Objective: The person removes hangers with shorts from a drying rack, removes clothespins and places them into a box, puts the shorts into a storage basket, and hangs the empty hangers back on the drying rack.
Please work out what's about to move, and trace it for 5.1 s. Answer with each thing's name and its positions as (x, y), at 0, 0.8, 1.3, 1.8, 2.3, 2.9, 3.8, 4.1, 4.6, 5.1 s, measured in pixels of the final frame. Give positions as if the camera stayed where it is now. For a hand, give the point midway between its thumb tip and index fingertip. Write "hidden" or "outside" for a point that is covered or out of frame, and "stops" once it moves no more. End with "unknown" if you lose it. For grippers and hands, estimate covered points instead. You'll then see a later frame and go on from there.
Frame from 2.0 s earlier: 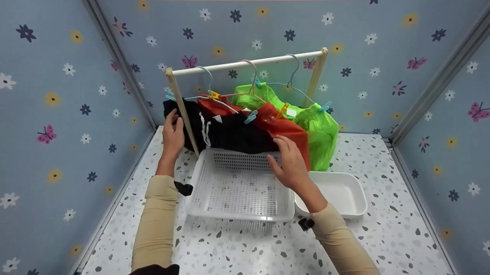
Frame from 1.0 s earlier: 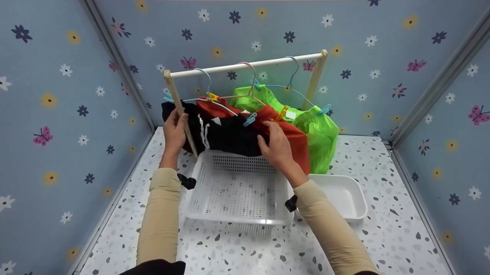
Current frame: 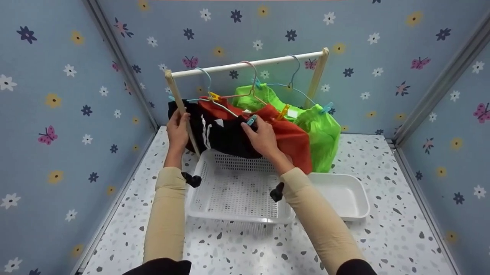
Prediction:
black shorts with white drawstring: (222, 135) (228, 134) (240, 139) (253, 156) (249, 173) (248, 176) (246, 187) (244, 188) (236, 188) (232, 188)
mint green wire hanger: (209, 98) (214, 96) (233, 97) (248, 112) (248, 124) (252, 133) (254, 149) (251, 153) (241, 155) (238, 154)
blue clothespin: (252, 120) (262, 118) (284, 120) (306, 132) (308, 143) (304, 149) (296, 165) (291, 169) (280, 174) (275, 172)
blue clothespin: (171, 99) (184, 95) (195, 96) (198, 110) (195, 127) (201, 133) (204, 152) (201, 155) (191, 156) (186, 156)
left hand: (181, 107) (180, 107) (182, 108) (182, 108) (178, 110) (173, 128) (189, 152) (185, 157) (176, 157) (169, 157)
right hand: (240, 122) (251, 122) (272, 124) (292, 137) (293, 147) (290, 152) (283, 164) (281, 167) (273, 170) (271, 168)

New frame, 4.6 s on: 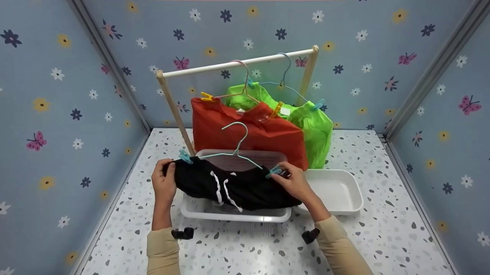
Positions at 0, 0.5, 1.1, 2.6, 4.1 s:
mint green wire hanger: (236, 154) (232, 153) (237, 160) (242, 163) (245, 166)
blue clothespin: (275, 171) (269, 169) (266, 177) (289, 177) (301, 177)
blue clothespin: (185, 157) (181, 157) (185, 159) (193, 162) (197, 166)
left hand: (170, 159) (163, 159) (166, 159) (173, 163) (177, 166)
right hand: (268, 168) (266, 166) (263, 176) (287, 176) (293, 175)

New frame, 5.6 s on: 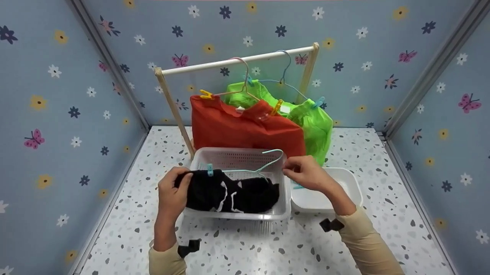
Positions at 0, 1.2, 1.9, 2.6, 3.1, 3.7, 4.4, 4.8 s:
mint green wire hanger: (256, 171) (289, 177) (292, 175) (268, 175) (263, 173) (262, 172) stops
blue clothespin: (210, 170) (246, 179) (247, 179) (274, 187) (306, 182) (318, 181) (316, 183) (312, 180)
left hand: (187, 170) (221, 174) (217, 174) (205, 171) (200, 172) stops
right hand: (278, 169) (240, 175) (249, 170) (270, 178) (299, 171) (308, 175) stops

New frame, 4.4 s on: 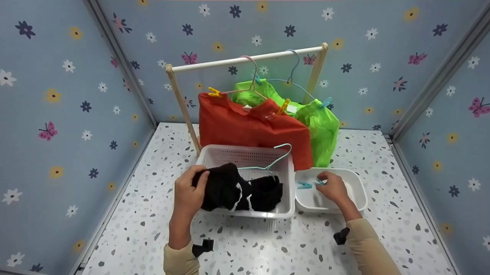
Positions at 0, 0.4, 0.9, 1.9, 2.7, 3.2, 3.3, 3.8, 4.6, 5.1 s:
mint green wire hanger: (266, 168) (265, 168) (265, 167) (263, 167) (260, 167) (260, 172) (258, 170) (248, 161) (237, 166) (230, 167)
left hand: (203, 168) (203, 168) (202, 167) (200, 168) (199, 170) (200, 171) (199, 171) (190, 170) (214, 169) (206, 170)
right hand: (312, 177) (310, 175) (308, 173) (297, 172) (269, 178) (266, 179) (265, 177) (266, 165) (260, 166) (262, 165)

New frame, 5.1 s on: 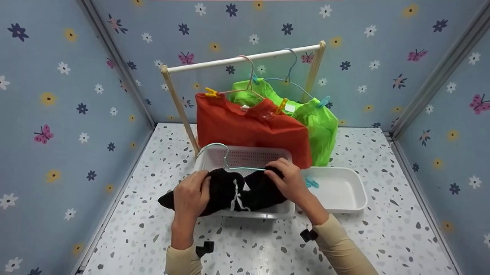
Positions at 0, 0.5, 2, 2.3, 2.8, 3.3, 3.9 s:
mint green wire hanger: (228, 168) (220, 164) (214, 161) (223, 166) (227, 168) (222, 162) (230, 161)
left hand: (204, 171) (197, 168) (191, 168) (198, 170) (201, 172) (199, 168) (206, 167)
right hand: (260, 166) (274, 162) (284, 164) (284, 163) (284, 169) (279, 176) (277, 182)

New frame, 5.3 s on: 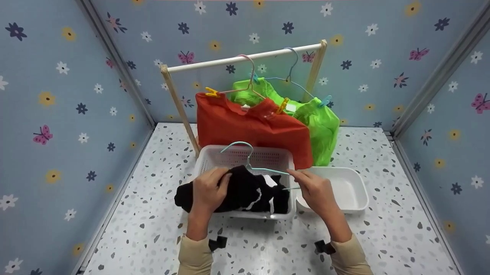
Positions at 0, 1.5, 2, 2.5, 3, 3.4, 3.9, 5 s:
black shorts with white drawstring: (237, 190) (245, 185) (245, 185) (243, 190) stops
mint green wire hanger: (250, 167) (290, 157) (304, 153) (306, 153) (300, 150) (288, 144) (267, 126) (209, 88)
left hand: (225, 168) (239, 154) (227, 154) (221, 157) (200, 141) (174, 114) (171, 96) (177, 99)
right hand: (285, 171) (330, 172) (342, 173) (342, 174) (336, 175) (326, 172) (305, 155) (243, 111)

